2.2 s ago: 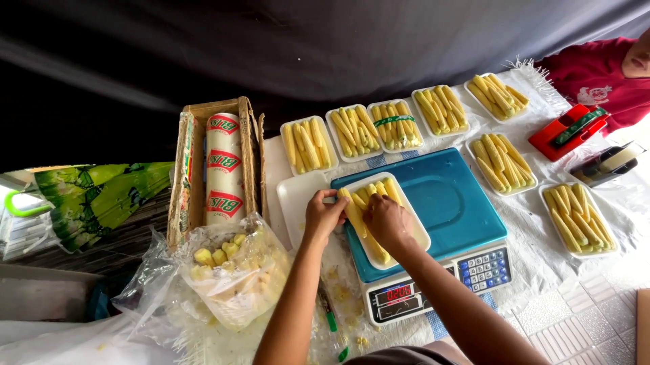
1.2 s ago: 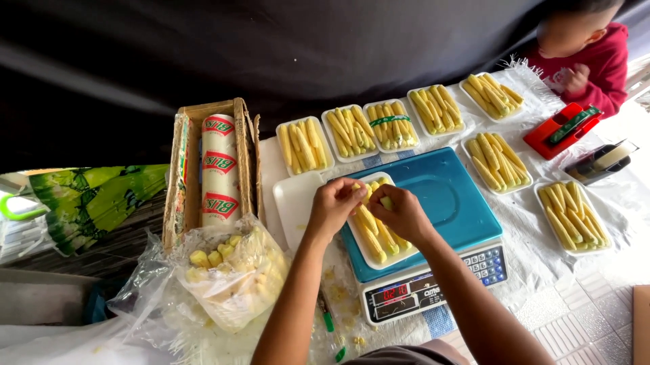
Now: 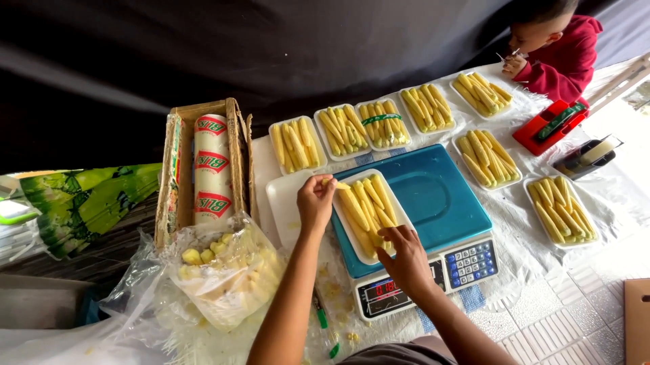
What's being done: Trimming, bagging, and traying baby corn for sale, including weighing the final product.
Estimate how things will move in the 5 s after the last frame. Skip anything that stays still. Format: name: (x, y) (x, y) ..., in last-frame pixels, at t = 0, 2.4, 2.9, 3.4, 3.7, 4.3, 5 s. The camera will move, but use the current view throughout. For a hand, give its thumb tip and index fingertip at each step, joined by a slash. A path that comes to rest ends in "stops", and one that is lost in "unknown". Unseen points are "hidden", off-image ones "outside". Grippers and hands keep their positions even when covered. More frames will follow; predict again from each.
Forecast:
thick baby corn cob: hidden hidden hidden hidden (187, 242) (176, 212) (356, 270)
small thin baby corn cob: hidden hidden hidden hidden hidden (207, 223) (404, 201)
right hand: (378, 251)/(379, 235) (379, 220)/(382, 210) (354, 204)/(355, 213) (311, 240)/(299, 231) (306, 239)/(296, 230) (316, 239)/(307, 235) (399, 211)/(403, 211)

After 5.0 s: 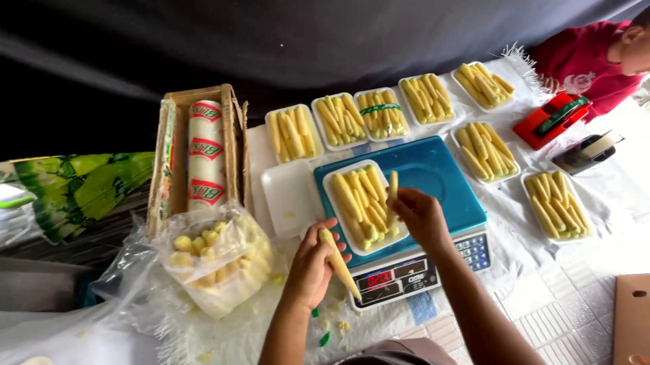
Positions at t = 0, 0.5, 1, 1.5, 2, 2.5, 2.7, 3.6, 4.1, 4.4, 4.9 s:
thick baby corn cob: (340, 264) (372, 219) (383, 200) (371, 204) stops
left hand: (331, 248)/(335, 222) (370, 194)/(357, 182) (398, 217)/(405, 208) (358, 220)/(367, 208) (358, 210)/(361, 198) (359, 210)/(360, 197) (356, 210)/(358, 197) (308, 217)/(306, 205) (337, 222)/(335, 213) (334, 225)/(332, 216) (384, 244)/(374, 225)
right hand: (387, 205)/(391, 206) (389, 208)/(392, 202) (402, 204)/(388, 204) (379, 219)/(381, 208) (395, 220)/(398, 212) (395, 223)/(395, 212) (401, 216)/(400, 208) (429, 202)/(423, 200) (409, 215)/(404, 212) (405, 218)/(402, 214) (392, 235)/(392, 217)

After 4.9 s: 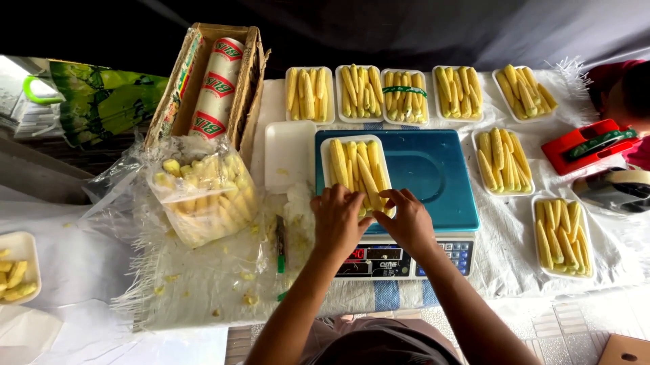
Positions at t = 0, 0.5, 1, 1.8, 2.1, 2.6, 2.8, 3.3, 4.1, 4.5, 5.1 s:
left hand: (365, 220)/(360, 198) (364, 208)/(357, 198) (344, 190)/(344, 181) (182, 152)/(177, 165) (193, 159)/(198, 153) (210, 163)/(211, 161) (213, 173)/(220, 174) (221, 157)/(229, 157) (199, 159)/(205, 161) (181, 157)/(196, 158) (199, 167)/(203, 166)
right hand: (375, 213)/(381, 196) (370, 212)/(376, 201) (390, 202)/(389, 194) (421, 186)/(410, 172) (398, 194)/(397, 170) (356, 195)/(352, 178) (336, 197)/(331, 182) (301, 211)/(293, 204) (286, 219)/(277, 214) (273, 216)/(264, 212) (243, 219)/(236, 211)

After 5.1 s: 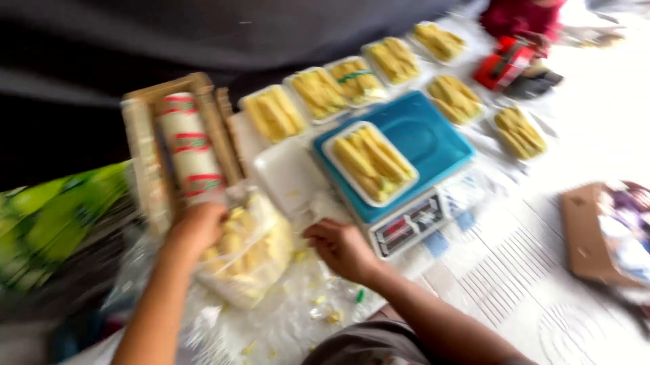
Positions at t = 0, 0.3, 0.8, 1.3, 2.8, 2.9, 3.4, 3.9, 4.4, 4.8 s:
slender pointed baby corn cob: hidden hidden hidden hidden hidden hidden (207, 224) (269, 237) (316, 213) (339, 214)
left hand: (221, 226)/(221, 224) (202, 232)/(199, 231) (244, 230)/(246, 222) (234, 224)/(240, 226) (258, 251)/(259, 251) (255, 252)/(259, 252) (184, 217)/(183, 212) (241, 233)/(235, 221) (319, 229)/(311, 227) (346, 223)/(338, 219)
right hand: (315, 240)/(304, 236) (314, 237)/(302, 234) (307, 242)/(297, 239) (314, 225)/(304, 227) (286, 255)/(286, 266) (287, 255)/(287, 266) (297, 255)/(290, 254) (296, 245)/(282, 248) (334, 235)/(334, 224) (357, 235)/(361, 222)

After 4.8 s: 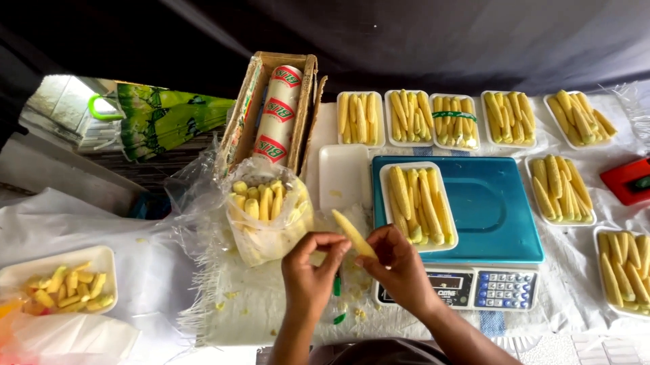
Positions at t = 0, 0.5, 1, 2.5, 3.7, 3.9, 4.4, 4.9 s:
thick baby corn cob: (429, 208) (429, 208) (429, 208) (427, 204) (328, 173) (305, 189) (369, 175) (387, 177)
slender pointed baby corn cob: (352, 233) (458, 247) (469, 209) (452, 216) (440, 183) (402, 188) stops
left hand: (348, 245)/(343, 237) (273, 288)/(283, 282) (230, 314)/(233, 303) (435, 247)/(423, 216) (326, 160)/(326, 161) (303, 176)/(304, 176) (386, 182)/(373, 180) (401, 188)/(386, 180)
right hand: (357, 261)/(367, 253) (452, 257)/(453, 247) (476, 225)/(473, 212) (454, 232)/(455, 220) (447, 172)/(449, 161) (393, 179)/(401, 169) (422, 185)/(429, 176) (420, 225)/(429, 215)

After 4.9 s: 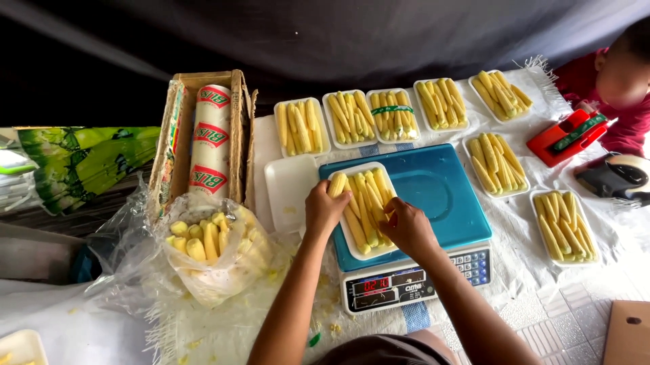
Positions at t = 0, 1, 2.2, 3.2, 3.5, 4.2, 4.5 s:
thick baby corn cob: (337, 186) (293, 203) (210, 258) (59, 356) (87, 321) (134, 298) (172, 287)
left hand: (352, 194)/(337, 188) (311, 203)/(307, 204) (230, 237)/(225, 242) (100, 320)/(96, 333) (131, 299)/(126, 310) (163, 288)/(163, 293) (195, 281)/(195, 285)
right hand: (377, 227)/(384, 215) (397, 222)/(401, 213) (435, 198)/(434, 215) (230, 235)/(222, 219) (248, 243)/(247, 239) (217, 258)/(218, 260) (215, 256)/(220, 258)

